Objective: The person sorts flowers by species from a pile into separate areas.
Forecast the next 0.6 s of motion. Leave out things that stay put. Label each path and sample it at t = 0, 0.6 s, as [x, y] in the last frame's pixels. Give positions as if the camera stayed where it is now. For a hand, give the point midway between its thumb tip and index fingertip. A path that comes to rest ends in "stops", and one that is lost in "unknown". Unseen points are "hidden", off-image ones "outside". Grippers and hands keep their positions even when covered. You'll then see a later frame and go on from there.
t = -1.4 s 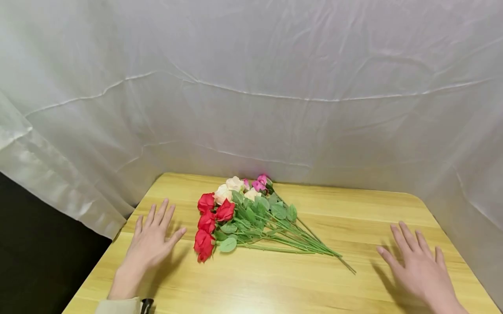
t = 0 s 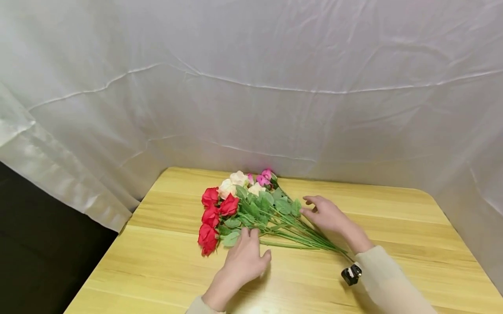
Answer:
right hand: [303, 202] [294, 216]

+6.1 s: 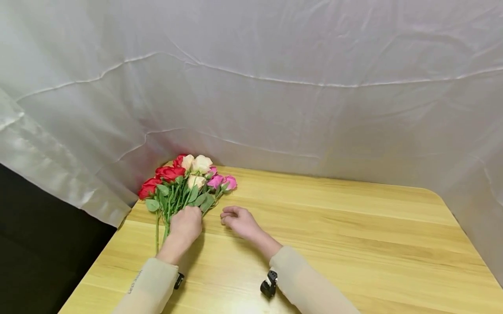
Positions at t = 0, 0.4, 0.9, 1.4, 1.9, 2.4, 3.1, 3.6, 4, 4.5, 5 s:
pink rose with leaves: [208, 203] [209, 203] [212, 196] [211, 189] [213, 186] [217, 185] [263, 189] [312, 200] [352, 208] [381, 215] [404, 230]
left hand: [197, 220] [199, 220] [205, 215] [207, 204] [212, 200] [216, 199] [210, 203] [209, 208] [208, 212] stops
right hand: [224, 215] [221, 216] [217, 215] [209, 218] [210, 215] [216, 215] [263, 224] [308, 236] [345, 242] [373, 246] [405, 258]

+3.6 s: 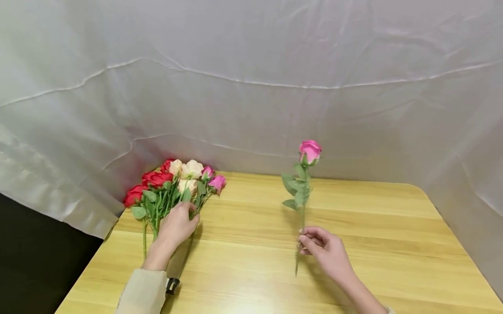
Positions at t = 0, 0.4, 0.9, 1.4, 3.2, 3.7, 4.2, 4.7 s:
pink rose with leaves: [303, 199] [344, 206] [373, 211] [395, 224] hidden hidden hidden [411, 238]
pink rose with bare stem: [202, 204] [202, 204] [202, 204] [202, 204] [199, 212] [202, 214] [206, 209] [217, 205]
left hand: [199, 212] [197, 217] [198, 216] [199, 217] [196, 215] [206, 211] [215, 207] [225, 202]
right hand: [301, 236] [338, 240] [366, 243] [398, 253] unknown

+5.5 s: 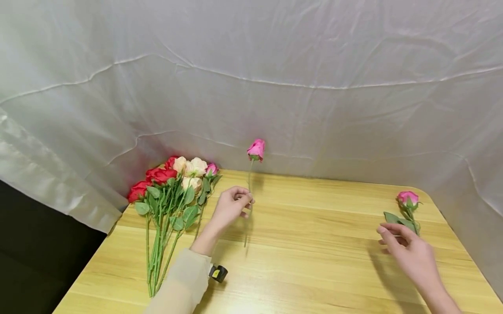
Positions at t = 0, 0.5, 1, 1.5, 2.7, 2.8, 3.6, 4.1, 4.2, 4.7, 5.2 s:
pink rose with bare stem: [250, 194] [263, 197] [275, 202] [284, 207] [289, 210] [293, 210] [318, 209] [345, 212] [352, 214] [378, 222] [396, 230]
left hand: [253, 196] [266, 198] [278, 204] [286, 210] [290, 212] [288, 209] [253, 204] [230, 202] [223, 201] [197, 199] [181, 204]
right hand: [380, 226] [351, 224] [321, 223] [298, 228] [295, 233] [297, 232] [322, 233] [347, 236] [354, 238] [379, 245] [399, 252]

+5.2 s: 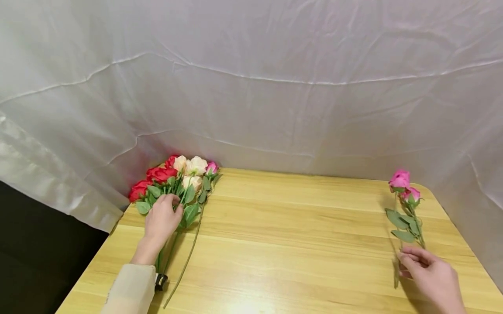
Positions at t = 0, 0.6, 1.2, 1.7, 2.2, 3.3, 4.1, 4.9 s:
pink rose with bare stem: [397, 227] [402, 235] [398, 235] stops
cream rose with bare stem: hidden [181, 198] [181, 198] [181, 204] [182, 204] [189, 198] [211, 199] [240, 204]
left hand: [182, 203] [180, 209] [182, 209] [181, 208] [181, 205] [193, 196] [214, 196] [242, 202]
right hand: [400, 249] [411, 259] [409, 259] [410, 259] [410, 250] [382, 230] [334, 218] [298, 220]

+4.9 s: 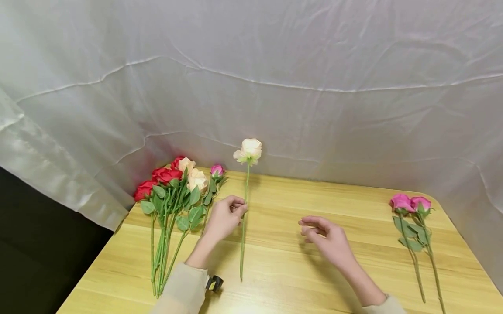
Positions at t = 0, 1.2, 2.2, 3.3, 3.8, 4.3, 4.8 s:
cream rose with bare stem: [246, 207] [268, 211] [291, 210] [330, 227] [329, 230] [341, 238] [343, 240]
left hand: [248, 205] [271, 213] [271, 211] [217, 207] [206, 210] [202, 211] [198, 214]
right hand: [305, 225] [271, 237] [290, 236] [330, 246] [332, 247] [343, 253] [346, 255]

